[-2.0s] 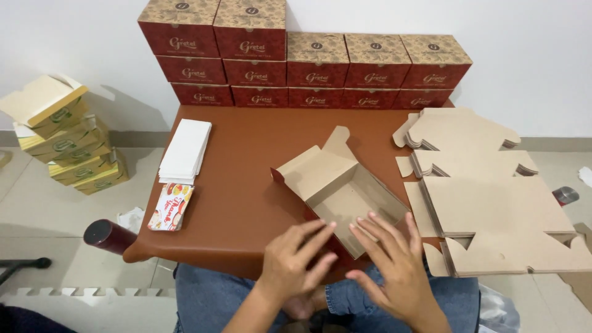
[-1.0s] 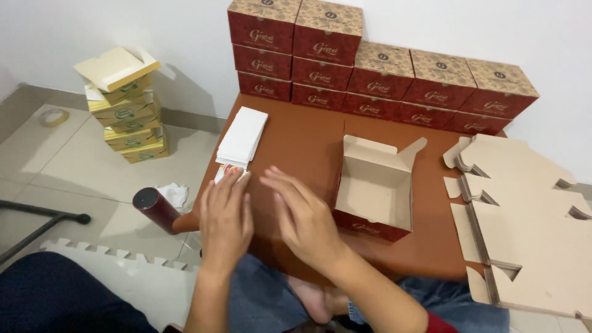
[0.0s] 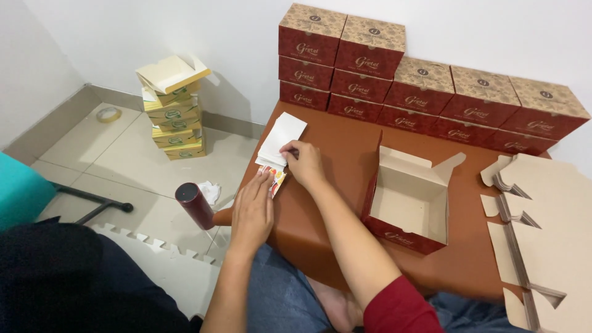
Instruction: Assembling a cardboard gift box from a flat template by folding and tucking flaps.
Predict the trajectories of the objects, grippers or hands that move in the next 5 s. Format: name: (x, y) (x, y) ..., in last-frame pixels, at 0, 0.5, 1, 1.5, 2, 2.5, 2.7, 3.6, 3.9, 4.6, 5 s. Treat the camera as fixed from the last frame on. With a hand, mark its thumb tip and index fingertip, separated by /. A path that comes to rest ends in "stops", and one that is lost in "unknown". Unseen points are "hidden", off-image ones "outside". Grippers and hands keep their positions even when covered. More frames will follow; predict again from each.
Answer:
white paper napkin: (282, 138) (293, 122) (340, 207) (398, 208) (395, 216) (394, 211) stops
left hand: (268, 193)/(273, 176) (268, 195)/(273, 177) (325, 219)/(316, 180) (386, 192)/(394, 183) (379, 194)/(382, 195) (295, 197)/(282, 170) (280, 206)/(243, 177) (270, 202)/(242, 182) (274, 203)/(243, 182) (273, 204)/(245, 181) (273, 204)/(248, 182)
right hand: (285, 155)/(281, 152) (307, 127)/(302, 122) (378, 212)/(371, 210) (437, 219)/(434, 230) (421, 217)/(429, 233) (355, 213)/(349, 207) (292, 192)/(278, 182) (264, 205)/(265, 191) (259, 207)/(266, 191) (266, 188)/(266, 188) (266, 192)/(268, 190)

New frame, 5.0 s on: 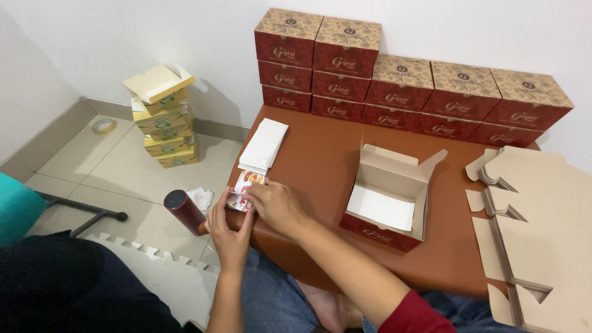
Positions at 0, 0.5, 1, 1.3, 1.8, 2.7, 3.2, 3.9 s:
red cardboard gift box: (388, 201) (388, 201) (388, 201) (388, 201) (388, 201) (388, 201) (388, 201) (401, 203)
thank-you card: (246, 187) (247, 187) (247, 187) (247, 187) (247, 186) (393, 208) (384, 224) (391, 225)
left hand: (256, 209)/(230, 188) (253, 207)/(230, 190) (254, 206)/(229, 190) (255, 206)/(229, 190) (255, 207)/(232, 191) (369, 209)/(369, 208) (368, 217)/(360, 217) (363, 178)/(354, 160)
right hand: (248, 197)/(251, 194) (247, 201)/(251, 198) (248, 206)/(247, 205) (250, 202)/(246, 202) (251, 192)/(253, 191) (422, 219)/(414, 218) (405, 200)/(397, 195) (452, 208)/(462, 186)

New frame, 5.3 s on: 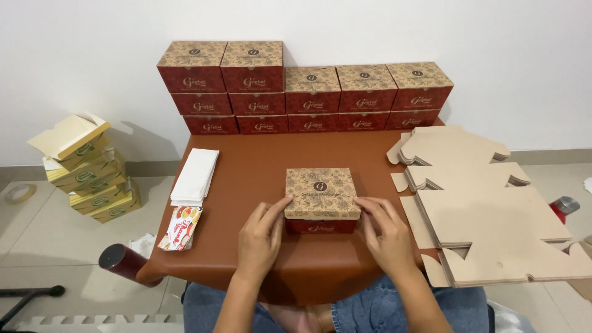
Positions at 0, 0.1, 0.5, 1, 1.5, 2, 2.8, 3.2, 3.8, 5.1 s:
red cardboard gift box: (321, 199) (322, 197) (321, 196) (319, 197) (319, 199) (329, 128) (310, 62) stops
left hand: (280, 216)/(289, 195) (279, 216)/(282, 195) (289, 220)/(290, 208) (287, 225)/(289, 215) (285, 235)/(286, 216) (297, 158)/(298, 139) (289, 102)/(287, 65) (311, 130)/(312, 93) (350, 239)/(349, 210) (444, 248)/(420, 200)
right hand: (366, 217)/(356, 198) (367, 217)/(361, 199) (360, 216)/(356, 206) (360, 225)/(352, 214) (352, 238)/(352, 212) (367, 157)/(365, 135) (329, 110)/(329, 78) (337, 191)/(338, 163) (379, 256)/(376, 227) (464, 258)/(460, 238)

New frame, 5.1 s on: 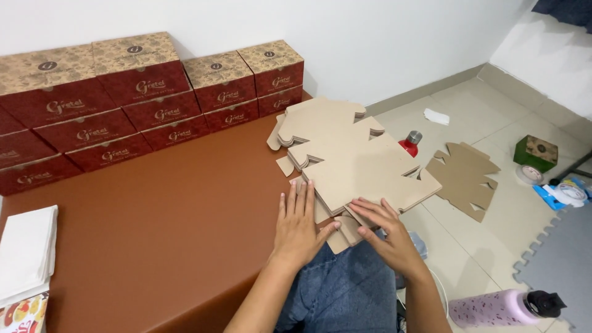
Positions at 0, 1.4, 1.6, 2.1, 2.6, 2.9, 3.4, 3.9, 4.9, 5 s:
flat cardboard box template: (356, 162) (356, 162) (355, 160) (262, 219) (191, 222) (191, 215) (177, 219) (183, 222) (206, 228) (207, 229)
left hand: (340, 222)/(307, 184) (342, 223)/(310, 183) (344, 222)/(310, 179) (227, 321)/(199, 279) (137, 328)/(140, 318) (145, 279)/(115, 256) (140, 281)/(136, 260) (143, 281)/(135, 268) (147, 269)/(116, 264) (147, 271)/(119, 265)
right hand: (354, 228)/(348, 209) (364, 223)/(353, 204) (374, 224)/(364, 202) (233, 313)/(224, 298) (259, 262)/(244, 251) (244, 235)/(239, 203) (170, 315)/(169, 268) (215, 281)/(209, 233) (247, 230)/(249, 203) (229, 227)/(230, 199)

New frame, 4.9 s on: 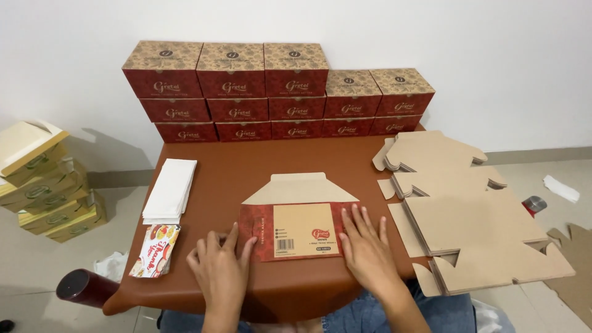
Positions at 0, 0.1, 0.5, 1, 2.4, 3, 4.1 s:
flat cardboard box template: (301, 222) (300, 224) (305, 219) (292, 226) (302, 233) (316, 231) (305, 259)
left hand: (254, 239)/(233, 226) (253, 241)/(234, 228) (242, 243)/(235, 229) (285, 275)/(268, 253) (287, 238)/(271, 216) (312, 241)/(328, 215) (278, 308)/(283, 281)
right hand: (342, 236)/(348, 212) (324, 228)/(330, 203) (253, 251)/(251, 224) (327, 219)/(331, 202) (315, 205)/(321, 182) (347, 189)/(344, 184) (315, 285)/(309, 243)

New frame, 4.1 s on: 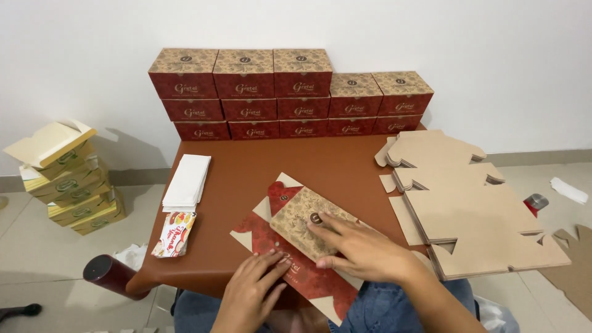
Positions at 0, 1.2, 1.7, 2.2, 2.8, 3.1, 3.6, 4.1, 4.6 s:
flat cardboard box template: (309, 240) (302, 223) (305, 193) (307, 196) (308, 201) (308, 201) (306, 199) (302, 201) (301, 200)
left hand: (283, 285)/(289, 261) (294, 275)/(293, 251) (314, 258)/(293, 202) (285, 256)/(292, 247) (307, 273)/(300, 256) (327, 255)/(304, 246) (345, 247)/(325, 210) (344, 248)/(324, 219) (343, 247)/(324, 220)
right hand: (318, 262)/(313, 227) (355, 187)/(362, 196) (349, 239)/(353, 203) (368, 245)/(359, 239) (360, 272)/(358, 254) (348, 265)/(339, 250) (346, 253)/(358, 225) (342, 211)/(334, 196) (338, 199)/(335, 179)

